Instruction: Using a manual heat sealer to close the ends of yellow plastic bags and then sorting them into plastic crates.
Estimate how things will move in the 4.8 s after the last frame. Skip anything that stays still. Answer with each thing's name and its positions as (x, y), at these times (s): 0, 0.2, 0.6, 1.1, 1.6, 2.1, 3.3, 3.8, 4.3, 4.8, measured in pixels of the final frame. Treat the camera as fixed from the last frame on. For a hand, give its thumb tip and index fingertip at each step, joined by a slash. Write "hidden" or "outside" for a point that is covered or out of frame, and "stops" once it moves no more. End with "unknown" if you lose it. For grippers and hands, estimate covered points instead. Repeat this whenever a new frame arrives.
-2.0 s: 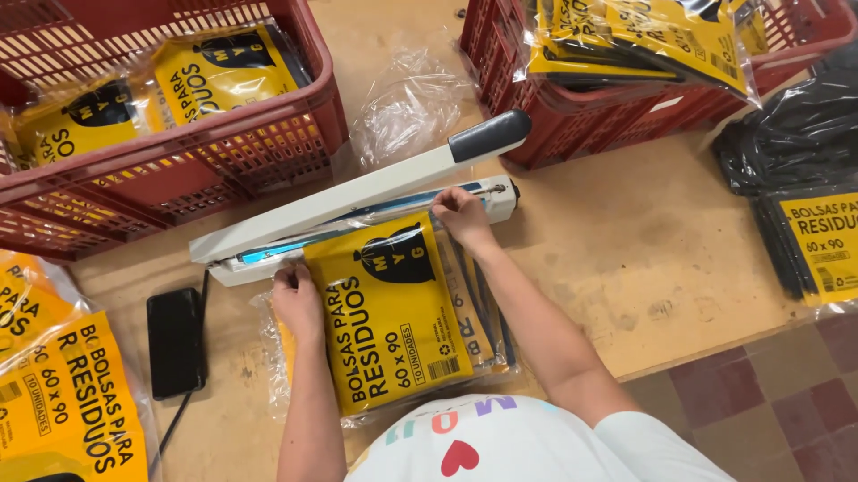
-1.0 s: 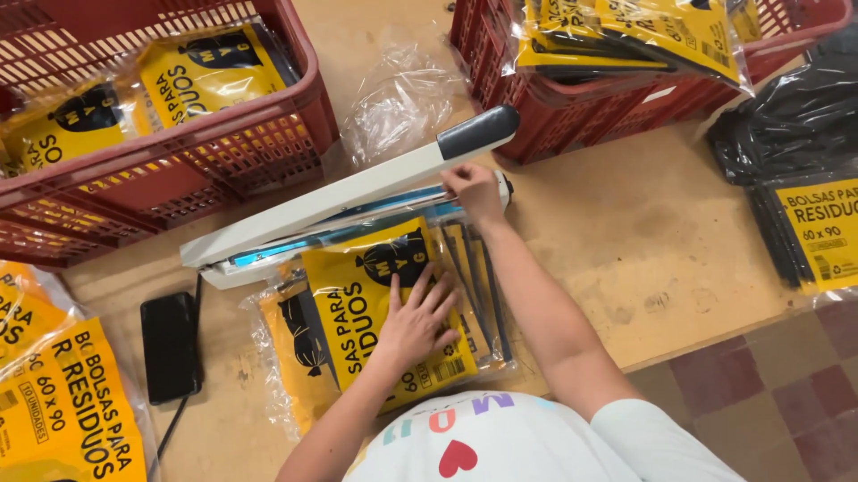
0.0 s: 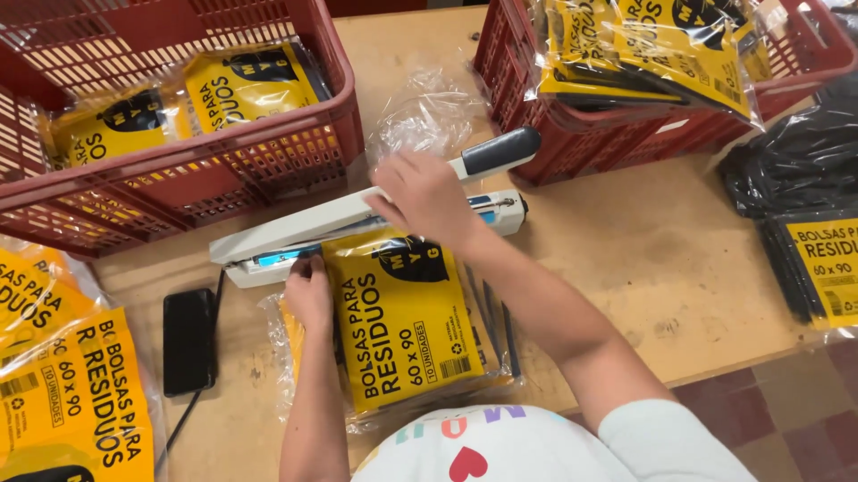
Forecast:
yellow 60x90 trash bag packet: (402, 316) (404, 311) (404, 311) (403, 312) (403, 310) (407, 317) (446, 324) (573, 140) (675, 22) (691, 42)
left hand: (321, 260)/(324, 264) (319, 255)/(323, 260) (332, 267)/(332, 275) (349, 276)/(332, 282) (367, 279)/(342, 288) (363, 284)/(347, 295) (372, 291)/(381, 295) (412, 314)/(400, 296) (374, 314)/(357, 303) (330, 322)/(324, 312)
right hand: (372, 191)/(391, 195) (362, 175)/(394, 171) (375, 201)/(405, 204) (373, 200)/(409, 205) (375, 200)/(406, 197) (377, 200)/(395, 189) (485, 319)/(477, 300) (675, 146)/(683, 146) (631, 86)/(621, 59) (472, 28)/(466, 19)

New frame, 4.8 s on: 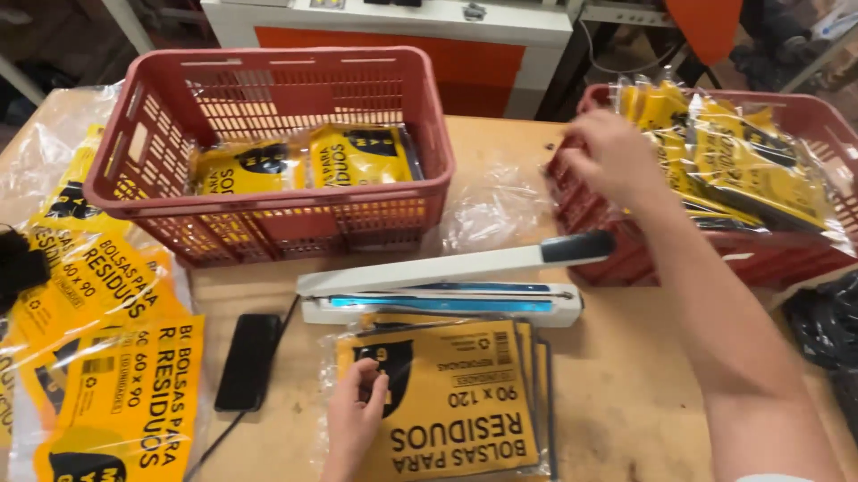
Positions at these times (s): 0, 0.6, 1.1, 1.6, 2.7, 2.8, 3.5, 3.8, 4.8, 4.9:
yellow 60x90 trash bag packet: (362, 161) (362, 161) (351, 167) (291, 113) (460, 460) (461, 464) (460, 456) (460, 452) (453, 395) (453, 395)
left hand: (383, 379)/(378, 368) (362, 401)/(358, 391) unknown
right hand: (569, 150)/(563, 143) (379, 164)/(409, 158) (360, 157)/(391, 149) (319, 110)/(325, 88) (499, 418)/(516, 391) (504, 413)/(523, 392) (526, 371)/(526, 369) (520, 369)/(526, 358) (505, 307)/(515, 305) (509, 306)/(516, 304)

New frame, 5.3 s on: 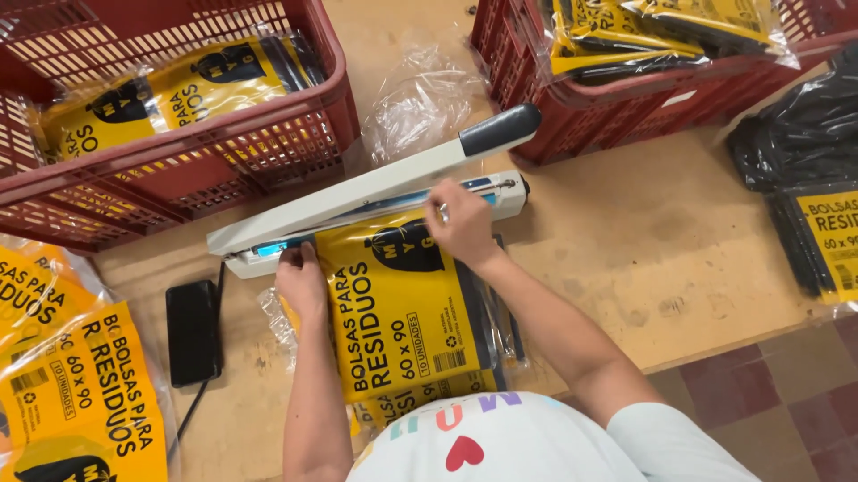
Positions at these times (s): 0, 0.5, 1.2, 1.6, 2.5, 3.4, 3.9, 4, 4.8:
yellow 60x90 trash bag packet: (402, 305) (396, 302) (400, 310) (400, 309) (396, 297) (692, 14) (670, 7) stops
yellow 60x90 trash bag packet: (418, 398) (418, 398) (418, 398) (418, 398) (418, 398) (418, 398) (415, 350) (416, 351) (404, 306)
left hand: (311, 245)/(312, 251) (303, 244)/(305, 252) (347, 274)/(340, 290) (358, 270)/(342, 284) (361, 283)/(332, 273) (370, 312)/(360, 306) (342, 315)/(333, 315) (338, 313)/(338, 313) (319, 249)/(321, 252)
right hand: (429, 202)/(431, 201) (377, 181)/(407, 184) (377, 187)/(409, 190) (378, 187)/(410, 190) (401, 177)/(399, 172) (728, 30)/(754, 3) (453, 270)/(464, 259) (455, 264)/(465, 257) (423, 207)/(436, 211)

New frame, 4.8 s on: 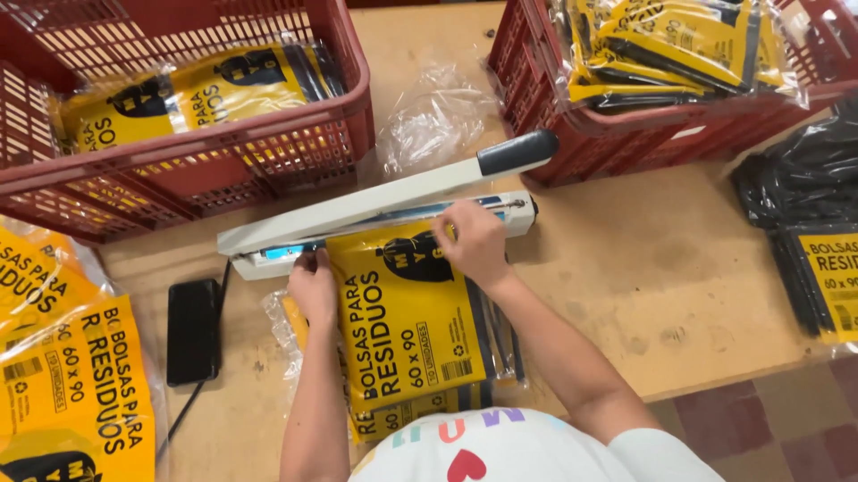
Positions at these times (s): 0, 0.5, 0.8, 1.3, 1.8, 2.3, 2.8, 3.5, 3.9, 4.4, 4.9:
yellow 60x90 trash bag packet: (409, 313) (406, 311) (408, 313) (407, 309) (408, 310) (406, 311) (424, 338) (687, 73) (678, 66) stops
yellow 60x90 trash bag packet: (416, 410) (416, 410) (416, 410) (416, 410) (416, 410) (416, 410) (416, 410) (416, 410) (399, 346) (403, 344) (403, 331)
left hand: (327, 252)/(328, 254) (326, 247)/(329, 253) (332, 261)/(334, 269) (368, 286)/(356, 299) (388, 297)/(348, 292) (389, 318)/(356, 297) (350, 310)/(360, 306) (340, 305)/(345, 308) (336, 316)/(308, 314) (323, 298)/(328, 304) (315, 278)/(324, 285)
right hand: (435, 216)/(447, 221) (393, 189)/(418, 194) (396, 192)/(417, 195) (396, 189)/(421, 197) (397, 191)/(416, 192) (472, 263)/(483, 238) (498, 319)/(492, 309) (795, 77)/(813, 70) (486, 267)/(496, 255) (464, 267)/(464, 265) (459, 236)/(472, 227)

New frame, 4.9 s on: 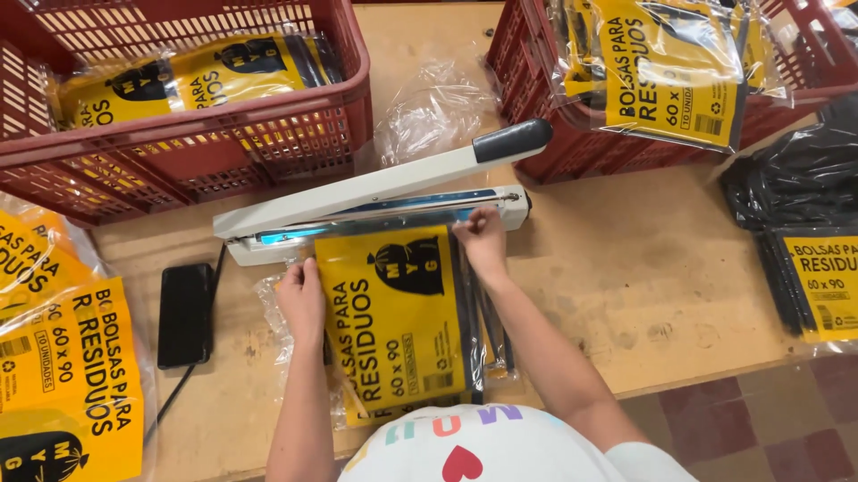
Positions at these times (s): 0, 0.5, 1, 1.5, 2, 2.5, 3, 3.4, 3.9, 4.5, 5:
yellow 60x90 trash bag packet: (397, 321) (396, 303) (392, 300) (397, 310) (398, 305) (397, 297) (391, 302) (401, 280) (654, 65) (668, 64) (668, 64)
yellow 60x90 trash bag packet: hidden (405, 393) (405, 393) (405, 393) (405, 393) (405, 393) (405, 393) (405, 393) (407, 337) (407, 338) (399, 306)
left hand: (312, 265)/(321, 272) (319, 249)/(325, 251) (312, 250)/(317, 252) (344, 265)/(333, 278) (369, 269)/(353, 274) (382, 274)/(342, 273) (350, 300)/(348, 291) (356, 317)/(352, 310) (351, 317)/(333, 307) (338, 288)/(342, 293) (320, 251)/(326, 250)
right hand: (455, 228)/(468, 220) (442, 194)/(447, 195) (397, 164)/(415, 178) (393, 169)/(425, 190) (397, 170)/(427, 191) (399, 170)/(418, 178) (446, 260)/(461, 237) (497, 277)/(494, 256) (668, 126)/(679, 124) (456, 261)/(459, 258) (446, 216)/(456, 213)

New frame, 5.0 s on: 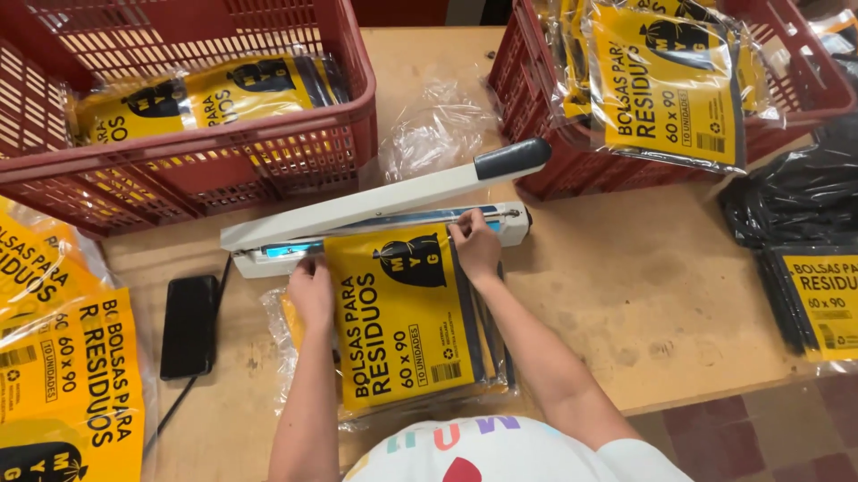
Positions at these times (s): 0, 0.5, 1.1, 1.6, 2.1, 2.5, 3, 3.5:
yellow 60x90 trash bag packet: (402, 317) (400, 312) (408, 317) (407, 315) (410, 307) (408, 329) (435, 369) (441, 316)
left hand: (326, 261)/(331, 260) (320, 255)/(326, 257) (345, 281)/(338, 282) (369, 289)/(354, 294) (364, 290)/(365, 297) (373, 321)/(370, 337) (396, 359)/(395, 357) (448, 346)/(415, 304)
right hand: (450, 228)/(459, 225) (392, 179)/(419, 185) (394, 199)/(419, 204) (396, 196)/(421, 202) (397, 185)/(414, 190) (384, 257)/(382, 241) (432, 326)/(459, 315) (520, 331)/(513, 331)

